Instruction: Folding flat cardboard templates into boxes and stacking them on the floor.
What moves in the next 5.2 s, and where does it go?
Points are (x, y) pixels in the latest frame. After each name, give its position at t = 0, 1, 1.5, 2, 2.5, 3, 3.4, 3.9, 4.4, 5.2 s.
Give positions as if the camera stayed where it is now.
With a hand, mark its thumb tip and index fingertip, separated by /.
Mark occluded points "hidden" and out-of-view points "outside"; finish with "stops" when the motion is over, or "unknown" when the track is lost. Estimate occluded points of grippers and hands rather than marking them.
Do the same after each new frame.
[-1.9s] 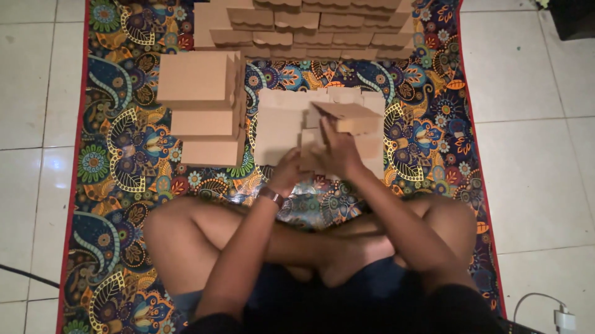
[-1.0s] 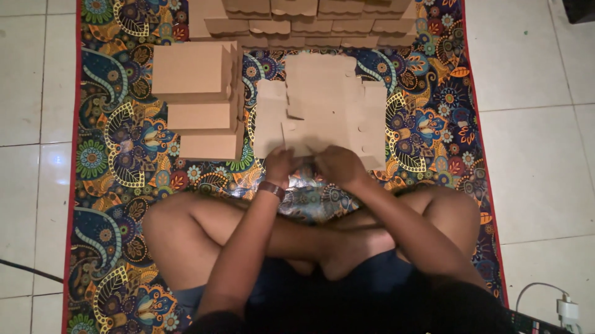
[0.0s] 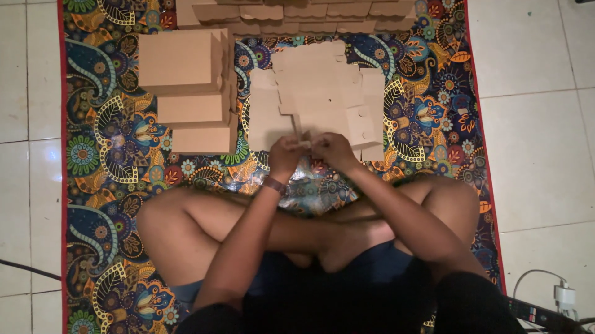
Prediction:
brown cardboard box template: (318, 104) (316, 103) (316, 105) (307, 102) (310, 101) (313, 100) (311, 102) (310, 100) (314, 111) (330, 109)
left hand: (308, 146)/(300, 140) (321, 150)/(318, 153) (282, 140)/(282, 134) (317, 152)/(313, 155) (319, 145)/(322, 138) (320, 146)/(325, 134) (319, 152)/(321, 135) (302, 134)/(295, 119) (318, 139)/(298, 111) (300, 128)/(300, 126)
right hand: (308, 152)/(311, 148) (308, 153)/(304, 152) (351, 134)/(362, 124) (339, 143)/(338, 144) (327, 143)/(328, 145) (326, 140)/(328, 144) (324, 145)/(324, 143) (321, 138)/(323, 130) (348, 129)/(348, 108) (313, 128)/(310, 124)

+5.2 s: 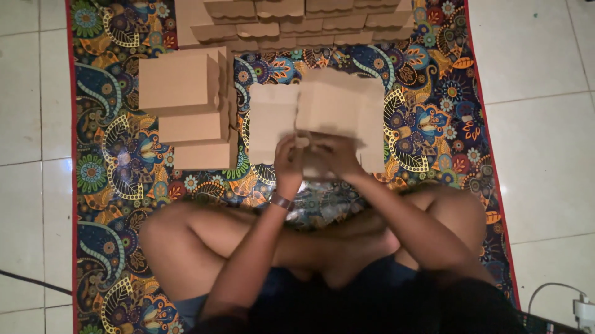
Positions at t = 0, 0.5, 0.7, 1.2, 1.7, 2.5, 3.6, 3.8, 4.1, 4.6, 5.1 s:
brown cardboard box template: (330, 125) (324, 129) (325, 129) (325, 130) (324, 131) (321, 132) (282, 138) (288, 142) (290, 147) (295, 148) (303, 145)
left hand: (301, 145)/(302, 142) (300, 149)/(299, 146) (302, 150)/(301, 148) (302, 152)/(302, 149) (303, 152)/(303, 150) (305, 146)/(305, 145) (296, 146)/(294, 139) (305, 146)/(309, 140) (310, 154)/(316, 147) (314, 155)/(317, 149) (315, 160)/(320, 151)
right hand: (314, 145)/(311, 140) (312, 149)/(312, 147) (312, 151)/(311, 148) (312, 155)/(311, 148) (312, 157)/(309, 153) (315, 156)/(316, 150) (319, 168)/(327, 146) (323, 158)/(324, 157) (319, 151)/(323, 156) (319, 156)/(321, 158) (313, 156)/(324, 149)

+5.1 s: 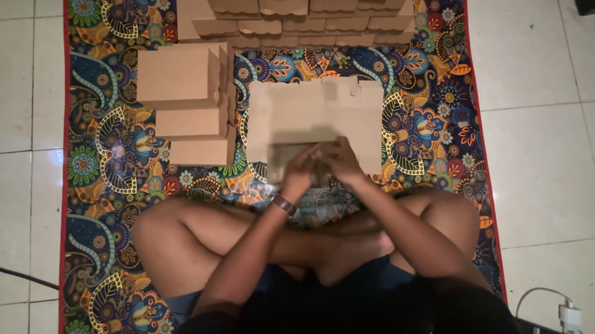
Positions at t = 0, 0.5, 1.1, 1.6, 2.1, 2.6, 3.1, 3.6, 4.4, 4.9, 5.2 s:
brown cardboard box template: (302, 142) (307, 146) (320, 149) (327, 148) (331, 140) (329, 147) (313, 150) (307, 144) (300, 142) (306, 143) (312, 139)
left hand: (314, 158)/(319, 148) (267, 132)/(243, 127) (304, 142)/(308, 137) (308, 146)/(311, 143) (328, 150)/(326, 146) (304, 144)/(304, 142) (277, 132)/(267, 127) (315, 146)/(307, 142) (330, 160)/(320, 143) (347, 168)/(330, 142) (315, 147)/(310, 135)
right hand: (312, 153)/(323, 147) (329, 157)/(333, 137) (334, 136)/(329, 143) (337, 142)/(337, 145) (331, 143)/(330, 145) (314, 154)/(314, 160) (345, 140)/(353, 123) (330, 149)/(328, 142) (324, 152)/(325, 146) (323, 146)/(338, 132) (330, 162)/(337, 135)

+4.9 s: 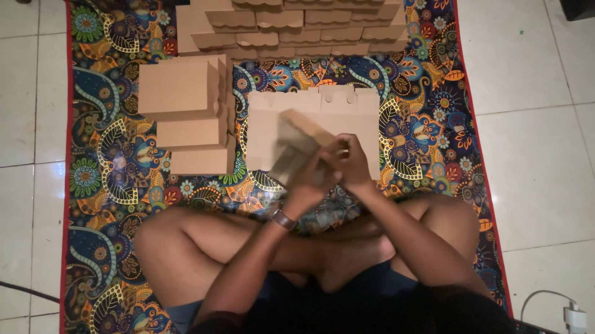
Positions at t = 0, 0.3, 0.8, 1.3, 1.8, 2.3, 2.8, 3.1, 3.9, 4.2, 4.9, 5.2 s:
brown cardboard box template: (305, 148) (310, 145) (313, 149) (309, 144) (311, 145) (313, 143) (309, 143) (307, 140) (308, 144) (308, 144) (313, 140) (314, 134)
left hand: (346, 172)/(328, 148) (314, 152)/(308, 140) (287, 150)/(283, 125) (281, 155)/(290, 146) (276, 160)/(288, 149) (302, 160)/(298, 144) (292, 158)/(293, 143) (299, 156)/(279, 119) (316, 160)/(299, 139) (315, 157)/(297, 138) (296, 155)/(263, 110) (299, 137)/(278, 125)
right hand: (322, 151)/(336, 137) (329, 167)/(335, 140) (341, 151)/(335, 122) (346, 154)/(333, 138) (344, 158)/(332, 139) (345, 166)/(331, 147) (325, 161)/(325, 153) (323, 156)/(324, 140) (324, 152)/(330, 141) (329, 154)/(335, 134) (328, 166)/(342, 126) (325, 164)/(344, 127)

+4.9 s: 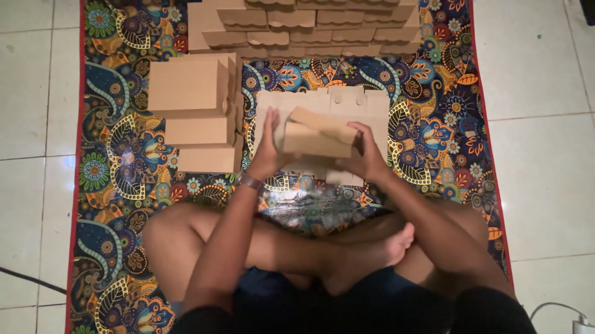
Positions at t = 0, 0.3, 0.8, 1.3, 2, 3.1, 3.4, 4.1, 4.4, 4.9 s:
brown cardboard box template: (320, 138) (322, 132) (329, 134) (325, 144) (323, 146) outside outside outside outside outside
left hand: (302, 153)/(270, 107) (305, 135)/(284, 122) (300, 144)/(296, 130) (297, 141)/(298, 132) (312, 156)/(292, 117) (320, 168)/(310, 138) (321, 167)/(310, 140) (322, 167)/(311, 139) (322, 168)/(312, 140) (319, 171)/(314, 152)
right hand: (334, 165)/(350, 125) (331, 163)/(351, 127) (331, 158)/(355, 127) (330, 166)/(339, 134) (335, 168)/(350, 124) outside outside outside (350, 26)/(350, 24) (341, 184)/(335, 178)

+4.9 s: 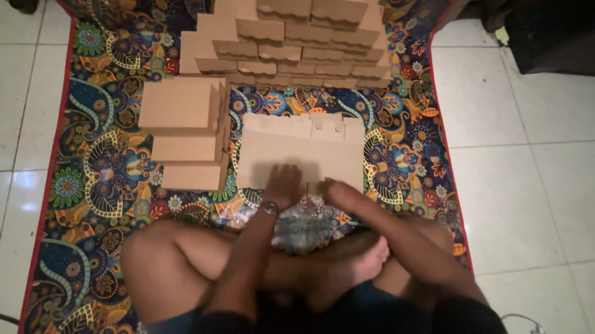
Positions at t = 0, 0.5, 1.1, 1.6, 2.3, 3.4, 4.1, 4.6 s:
brown cardboard box template: (301, 155) (307, 155) (313, 151) (350, 156) (337, 152) (307, 148) (304, 144) (305, 143)
left hand: (304, 185)/(299, 167) (316, 206)/(306, 205) (321, 224)/(315, 211) (317, 221)/(307, 217) (326, 168)/(330, 168) (283, 168)/(284, 162) (308, 178)/(307, 165) (310, 177)/(307, 164)
right hand: (325, 198)/(320, 192) (323, 192)/(325, 193) (344, 155)/(345, 153) (358, 151)/(361, 155) (349, 165)/(348, 154) (335, 180)/(341, 171) (330, 165)/(327, 157) (333, 177)/(336, 174)

